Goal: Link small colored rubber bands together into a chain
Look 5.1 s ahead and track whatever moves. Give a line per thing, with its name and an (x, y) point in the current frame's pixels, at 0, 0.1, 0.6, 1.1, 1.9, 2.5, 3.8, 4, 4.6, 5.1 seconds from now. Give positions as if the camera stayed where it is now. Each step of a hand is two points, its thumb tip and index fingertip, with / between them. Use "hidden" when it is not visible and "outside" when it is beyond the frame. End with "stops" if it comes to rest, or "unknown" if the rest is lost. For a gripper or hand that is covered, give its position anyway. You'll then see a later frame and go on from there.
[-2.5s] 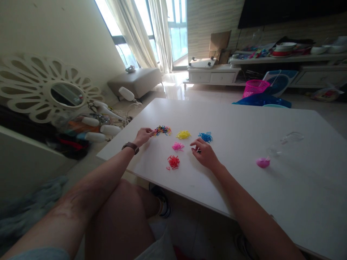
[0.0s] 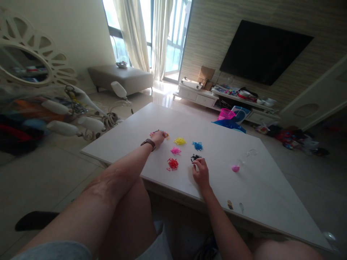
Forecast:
small pink rubber band: hidden hidden hidden hidden hidden hidden (192, 158) (192, 157) (177, 148) hidden
left hand: (166, 140)/(166, 139) (166, 139)/(166, 138) (166, 135)/(167, 135) (166, 136)/(165, 139) (166, 139)/(168, 140) (185, 156)/(187, 158) (187, 156)/(188, 159) (185, 154)/(187, 156) (178, 147)/(177, 148) (177, 146)/(174, 149)
right hand: (195, 166)/(192, 165) (195, 166)/(192, 165) (195, 166)/(192, 165) (195, 166)/(192, 164) (195, 166)/(192, 164) (194, 163)/(194, 159) (197, 162)/(196, 165) (199, 162)/(198, 165) (198, 163)/(197, 161) (198, 163)/(197, 162)

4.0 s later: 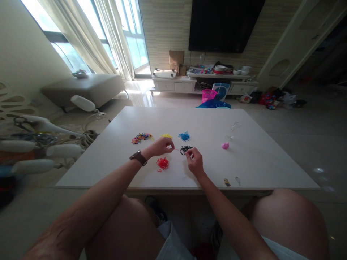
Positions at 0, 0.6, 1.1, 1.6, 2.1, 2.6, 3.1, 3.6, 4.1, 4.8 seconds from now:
small pink rubber band: (178, 150) (163, 146) hidden hidden hidden hidden hidden hidden hidden hidden
small yellow rubber band: hidden hidden hidden hidden hidden hidden (182, 154) (181, 154) (181, 152) (164, 135)
left hand: (171, 149)/(173, 151) (163, 144)/(163, 146) (162, 144)/(160, 147) (170, 140)/(175, 147) (179, 155)/(183, 153) (181, 156)/(183, 154) (175, 154)/(180, 154) (181, 154)/(179, 156) (180, 154)/(179, 155) (164, 135)/(163, 136)
right hand: (187, 153)/(187, 156) (187, 153)/(186, 152) (187, 154)/(185, 153) (185, 155)/(184, 155) (181, 156)/(182, 156) (181, 157)/(181, 158) (184, 154)/(184, 157) stops

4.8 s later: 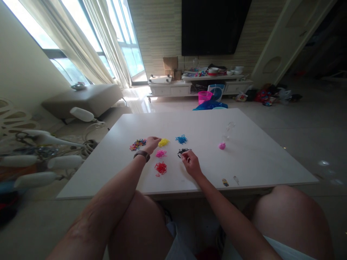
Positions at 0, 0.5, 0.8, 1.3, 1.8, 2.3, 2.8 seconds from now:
left hand: (162, 140)/(161, 141) (173, 144)/(176, 147) (180, 149)/(183, 153) (161, 142)/(162, 144) (164, 148)/(165, 149) (165, 149)/(162, 151) (162, 144)/(162, 146)

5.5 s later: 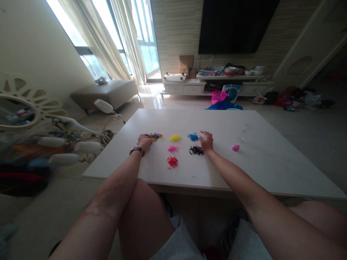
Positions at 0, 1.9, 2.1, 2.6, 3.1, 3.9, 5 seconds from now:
small black rubber band: hidden hidden hidden hidden hidden (171, 145) (185, 148)
left hand: (157, 140)/(153, 138) (150, 144)/(146, 143) (149, 144)/(146, 144) (145, 138)/(145, 136) (150, 140)/(148, 141) (172, 146)/(169, 147) (185, 148)/(183, 147)
right hand: (199, 135)/(199, 132) (198, 136)/(198, 138) (198, 136)/(198, 138) (197, 137)/(197, 139) (196, 137)/(197, 139) (206, 137)/(204, 138) (188, 149)/(187, 151)

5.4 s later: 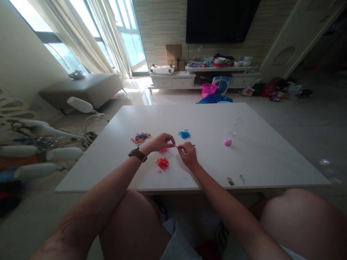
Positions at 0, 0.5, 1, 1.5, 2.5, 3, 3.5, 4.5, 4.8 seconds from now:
small black rubber band: (176, 146) (176, 146) (174, 143) (177, 145) (190, 148) hidden hidden hidden hidden
left hand: (176, 146)/(174, 146) (175, 145)/(174, 146) (167, 140)/(166, 141) (172, 143)/(172, 144) (172, 144)/(178, 144) (176, 147)/(179, 144) (179, 149)/(181, 145) (159, 161)/(164, 155) (160, 160)/(165, 154)
right hand: (179, 148)/(178, 151) (179, 148)/(178, 151) (181, 146)/(181, 150) (181, 146)/(181, 150) (191, 147)/(190, 149) (190, 146)/(189, 148) (180, 151)/(179, 151) stops

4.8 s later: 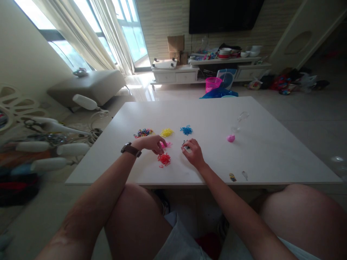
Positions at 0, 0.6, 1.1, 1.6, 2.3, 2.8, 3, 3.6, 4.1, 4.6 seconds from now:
left hand: (162, 156)/(167, 149) (162, 143)/(163, 139) (163, 147)/(165, 141) (165, 144)/(165, 139) unknown

